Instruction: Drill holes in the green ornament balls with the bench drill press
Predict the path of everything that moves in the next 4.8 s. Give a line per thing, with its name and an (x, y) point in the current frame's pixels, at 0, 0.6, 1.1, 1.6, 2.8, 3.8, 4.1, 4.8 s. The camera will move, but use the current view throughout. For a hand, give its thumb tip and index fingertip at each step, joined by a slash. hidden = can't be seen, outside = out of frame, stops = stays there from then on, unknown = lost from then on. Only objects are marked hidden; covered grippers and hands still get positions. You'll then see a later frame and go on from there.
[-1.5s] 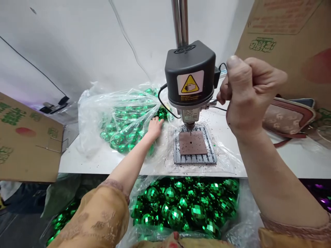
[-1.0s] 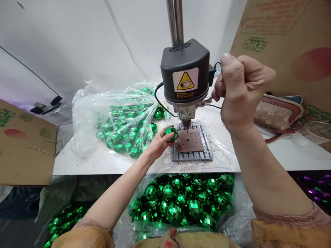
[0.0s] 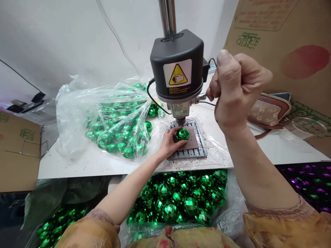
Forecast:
green faceted ornament ball: (147, 127) (147, 127) (147, 127) (147, 127) (143, 125) (173, 133) (178, 132) (182, 136)
drill press feed lever: (211, 94) (208, 103) (209, 106) (212, 102) (209, 92) (210, 97) stops
left hand: (186, 140)/(181, 128) (186, 140)/(182, 128) (186, 140)/(182, 128) (186, 139)/(181, 128) (149, 129)/(151, 124) (174, 129)/(169, 125) (179, 131)/(173, 126) (187, 141)/(181, 129)
right hand: (223, 53)/(225, 92) (220, 100)/(227, 122) (215, 107)/(226, 125) (220, 79)/(224, 109) (219, 51)/(220, 90) (222, 54)/(225, 86) (224, 53)/(226, 86) (225, 52)/(230, 88)

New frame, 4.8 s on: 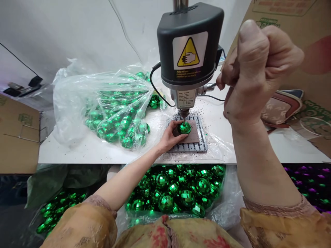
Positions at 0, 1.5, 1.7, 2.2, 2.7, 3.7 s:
green faceted ornament ball: (185, 128) (186, 131) (185, 141) (187, 185) hidden hidden
green faceted ornament ball: hidden hidden hidden hidden (153, 101) (180, 126)
drill press feed lever: (220, 83) hidden (222, 79) (219, 81) (220, 73) (232, 72)
left hand: (188, 135)/(183, 122) (189, 133)/(182, 123) (188, 140)/(179, 131) (185, 176)/(190, 169) (153, 108)/(158, 104) (181, 128)/(176, 120)

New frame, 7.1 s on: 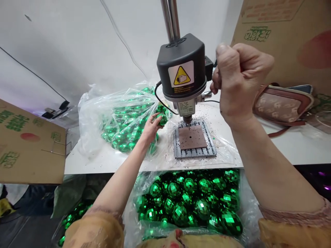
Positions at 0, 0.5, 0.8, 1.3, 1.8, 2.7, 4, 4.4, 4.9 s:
green faceted ornament ball: (161, 120) (186, 130) (188, 133) (190, 133) (191, 133) (192, 134) hidden hidden hidden
green faceted ornament ball: hidden (157, 126) (157, 126) (157, 126) (157, 126) (157, 126) (158, 125) (172, 125) (183, 129)
drill press feed lever: (215, 90) (218, 89) (217, 89) (214, 94) (210, 100) hidden (213, 91) stops
left hand: (163, 116)/(162, 114) (189, 132)/(183, 124) (193, 137)/(187, 126) (196, 139)/(189, 127) (196, 139)/(189, 127) (195, 138)/(189, 127) (162, 127)/(163, 124) (173, 125)/(170, 118) (186, 134)/(179, 125)
right hand: (217, 40)/(225, 81) (222, 44)/(228, 79) (223, 44)/(228, 79) (222, 62)/(230, 96) (227, 93)/(236, 116) unknown

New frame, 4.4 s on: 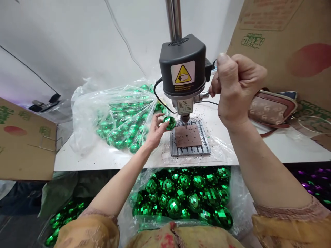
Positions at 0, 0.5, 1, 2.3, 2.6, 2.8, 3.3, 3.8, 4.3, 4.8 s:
green faceted ornament ball: (170, 123) (181, 128) (185, 130) (187, 131) (187, 131) (187, 131) (188, 132) (198, 191) hidden hidden
green faceted ornament ball: hidden (156, 137) (156, 137) (156, 137) (156, 137) (156, 137) (156, 137) (156, 137) (156, 137) (176, 129)
drill press feed lever: (213, 92) (213, 92) (214, 91) (211, 98) (211, 100) (211, 101) (213, 98) (215, 93) stops
left hand: (170, 123)/(168, 117) (183, 132)/(176, 124) (189, 135)/(184, 125) (192, 136)/(186, 127) (192, 136)/(186, 126) (192, 136)/(185, 127) (192, 135)/(185, 126) (208, 209)/(206, 189) (157, 135)/(159, 132) (175, 123)/(175, 120)
right hand: (223, 55)/(226, 86) (223, 55)/(228, 86) (223, 54)/(227, 86) (223, 89)/(225, 113) (220, 98)/(227, 118) (217, 103)/(227, 120) (222, 79)/(223, 108) (221, 53)/(229, 85) (220, 61)/(226, 89) (222, 62)/(227, 89)

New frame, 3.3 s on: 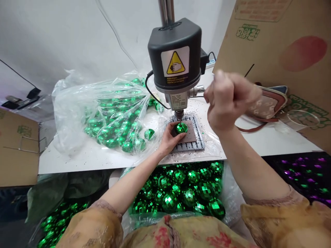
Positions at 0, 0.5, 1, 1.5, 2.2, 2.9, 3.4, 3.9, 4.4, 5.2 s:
green faceted ornament ball: (182, 128) (191, 186) hidden hidden hidden hidden hidden hidden hidden hidden
green faceted ornament ball: (149, 134) (149, 134) (149, 134) (169, 126) (179, 126) (181, 128) (181, 128) (181, 128) (166, 175) hidden
drill press feed lever: (208, 91) (210, 86) (207, 86) (209, 85) (210, 84) (207, 89) (206, 95) (206, 90) (207, 85) (201, 82)
left hand: (186, 131)/(179, 122) (202, 203)/(200, 183) (151, 132)/(153, 129) (168, 119)/(169, 116) (183, 130)/(177, 120) (187, 134)/(179, 123) (186, 133)/(180, 123) (186, 133)/(179, 122) (170, 182)/(169, 167) (158, 111)/(160, 103)
right hand: (218, 69)/(218, 102) (219, 35)/(226, 76) (218, 45)/(222, 81) (220, 46)/(223, 81) (222, 35)/(225, 81) (219, 75)/(220, 102) (216, 94)/(220, 113) unknown

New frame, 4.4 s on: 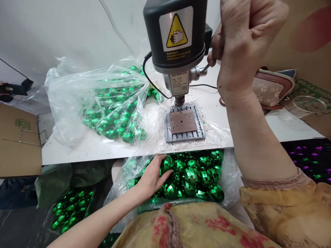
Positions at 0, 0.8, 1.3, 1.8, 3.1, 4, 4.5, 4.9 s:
green faceted ornament ball: hidden (153, 96) (148, 103) (163, 113) (181, 117) (181, 118) (181, 118) (174, 164)
drill press feed lever: (210, 64) (205, 59) (205, 56) (211, 55) (212, 57) (207, 75) (210, 70) (211, 64)
left hand: (170, 170)/(169, 156) (157, 101)/(159, 93) (148, 100)/(150, 97) (155, 104)/(159, 105) (186, 121)/(179, 111) (185, 122)/(179, 112) (187, 121)/(179, 112) (181, 172)/(178, 160)
right hand: outside/(237, 33) outside/(220, 49) outside/(220, 50) outside/(224, 52) outside/(230, 52) (218, 74)/(228, 97) (224, 41)/(225, 80) outside/(235, 42)

